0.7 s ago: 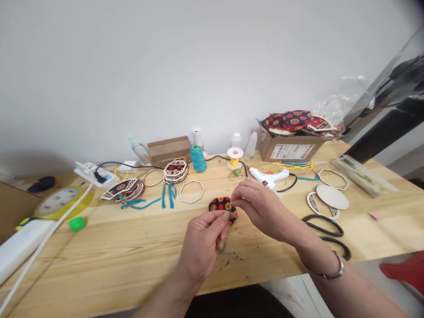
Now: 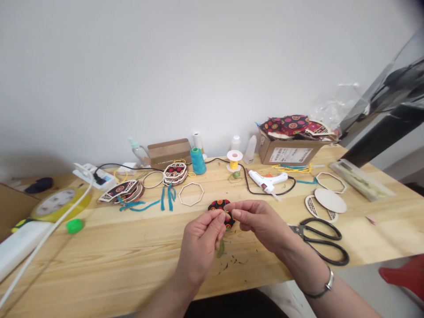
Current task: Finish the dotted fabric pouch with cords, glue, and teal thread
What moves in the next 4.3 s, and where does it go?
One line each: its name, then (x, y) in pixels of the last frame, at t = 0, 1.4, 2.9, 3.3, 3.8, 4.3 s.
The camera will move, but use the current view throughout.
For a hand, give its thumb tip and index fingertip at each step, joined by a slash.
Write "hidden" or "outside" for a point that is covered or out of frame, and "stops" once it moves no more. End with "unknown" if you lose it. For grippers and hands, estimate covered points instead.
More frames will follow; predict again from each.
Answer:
needle with teal thread: (227, 215) (231, 214) (233, 211) (239, 190) (222, 238) (220, 243)
left hand: (225, 214)/(230, 217) (230, 221)/(234, 224) (230, 218)/(235, 217) (201, 208)/(200, 196) (225, 224)/(233, 238) (219, 218)/(222, 220)
right hand: (232, 210)/(225, 210) (232, 210)/(236, 217) (240, 200)/(240, 207) (243, 190)/(244, 198) (225, 243)/(227, 254) (229, 281)/(224, 297)

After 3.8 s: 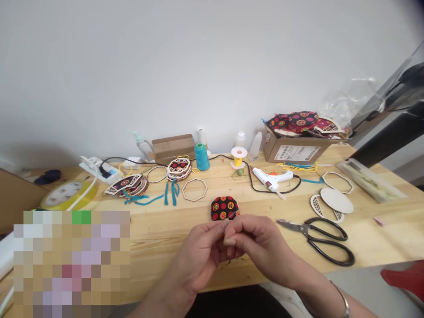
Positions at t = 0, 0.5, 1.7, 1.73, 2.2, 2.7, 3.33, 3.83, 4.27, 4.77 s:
black-handled scissors: (315, 235) (315, 235) (315, 235) (315, 235) (312, 233) (290, 235) (244, 228) (241, 227) (253, 229) (277, 229)
needle with teal thread: (225, 233) (223, 238) (215, 248) (215, 248) (210, 254) (208, 255) (207, 255) (207, 256) (205, 253) (208, 252)
left hand: (229, 220)/(236, 233) (223, 213)/(225, 215) (221, 211)/(224, 215) (220, 211)/(224, 215) (217, 212)/(220, 218) (217, 213)/(222, 219) (216, 215)/(220, 221) (218, 217)/(220, 226) (214, 213)/(217, 219) (184, 203)/(215, 204)
right hand: (229, 238)/(231, 249) (232, 275)/(227, 291) (234, 304)/(223, 308) (236, 306)/(223, 306) (323, 238)/(316, 228) (294, 249)/(282, 235) (241, 244)/(247, 239) (235, 243)/(245, 238) (251, 243)/(264, 238) unknown

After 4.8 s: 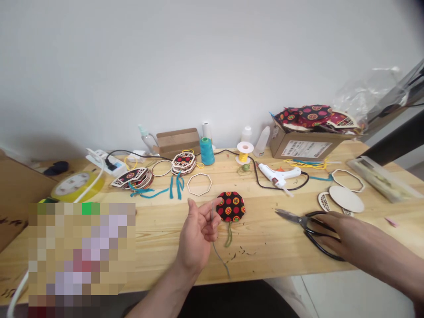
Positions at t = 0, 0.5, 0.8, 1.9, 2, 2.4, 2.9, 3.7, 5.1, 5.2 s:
black-handled scissors: (287, 226) (314, 228) stops
teal thread spool: (207, 151) (207, 151) (207, 151) (207, 151) (207, 151) (207, 151) (207, 151) (207, 151) (232, 169) (234, 171)
needle with teal thread: (215, 246) (217, 248) (216, 248) (218, 249) (218, 249) (210, 242) (209, 241) (209, 235) (212, 250) (211, 255)
left hand: (191, 197)/(221, 199) (193, 209)/(223, 196) (198, 210)/(225, 198) (228, 218)/(231, 224) (227, 218)/(229, 226) (210, 209)/(211, 218) (209, 208)/(209, 217) (210, 207)/(211, 218) (214, 212)/(216, 222) (215, 215)/(217, 225)

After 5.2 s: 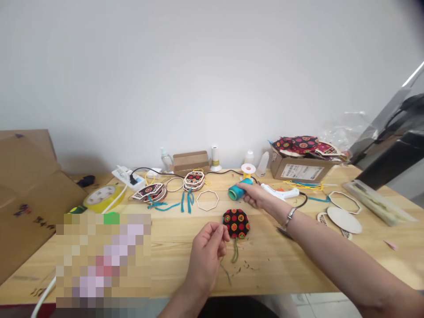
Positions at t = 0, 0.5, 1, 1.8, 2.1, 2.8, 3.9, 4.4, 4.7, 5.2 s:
teal thread spool: (240, 189) (241, 196) (231, 243) (214, 175) (216, 173) stops
needle with teal thread: (221, 260) (212, 283) hidden hidden hidden hidden hidden hidden hidden (227, 207)
left hand: (224, 224)/(226, 234) (210, 245)/(215, 246) (234, 291)/(246, 290) (221, 170)/(222, 174) (223, 170)/(225, 174) (225, 173)/(227, 175) (224, 181)/(231, 184) (223, 181)/(229, 183) (223, 179)/(228, 181) (230, 199)/(232, 203)
right hand: (236, 182)/(244, 192) (238, 216)/(250, 218) (236, 271)/(239, 257) (248, 168)/(242, 161) (257, 158)/(252, 155) (299, 133)/(303, 128) (232, 64)/(229, 43) outside unknown

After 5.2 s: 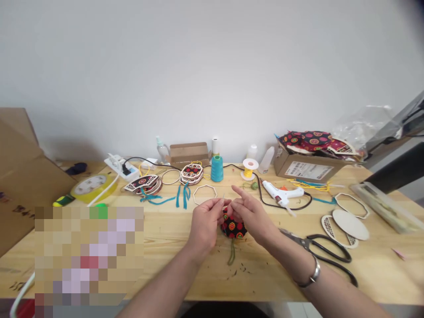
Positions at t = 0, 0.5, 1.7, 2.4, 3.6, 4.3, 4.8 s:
needle with teal thread: (225, 205) (225, 200) (231, 200) (229, 197) (234, 200) (234, 201) (241, 201)
left hand: (229, 198)/(231, 201) (228, 194)/(231, 195) (233, 201)/(235, 202) (232, 199)/(231, 200) (236, 203)/(236, 209) (237, 204)/(237, 212) (238, 207)/(242, 207)
right hand: (232, 202)/(231, 184) (232, 202)/(232, 180) (230, 208)/(235, 183) (234, 198)/(232, 193) (235, 197)/(237, 203) (235, 201)/(236, 203) (246, 187)/(243, 195)

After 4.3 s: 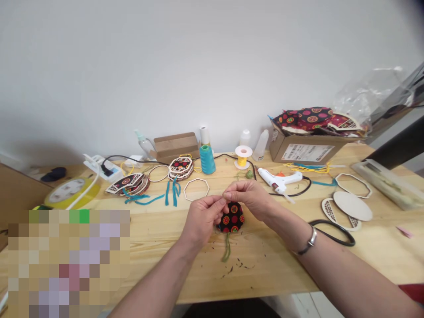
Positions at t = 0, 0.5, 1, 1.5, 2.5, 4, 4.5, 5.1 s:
black-handled scissors: (326, 232) (326, 232) (326, 232) (326, 232) (326, 232) (326, 232) (318, 243) (271, 209)
needle with teal thread: (224, 195) (231, 195) (231, 181) (227, 199) (218, 214) (221, 211) (221, 209) (219, 206)
left hand: (228, 198)/(229, 207) (230, 201)/(234, 200) (215, 193)/(215, 186) (228, 197)/(238, 207) (219, 194)/(221, 195) (226, 199)/(227, 205) (226, 198)/(227, 203) (223, 195)/(223, 201)
right hand: (224, 196)/(226, 198) (235, 179)/(233, 188) (253, 164)/(255, 172) (234, 184)/(236, 190) (228, 251)/(226, 262) (251, 176)/(243, 168) (325, 244)/(314, 235) (271, 218)/(270, 206)

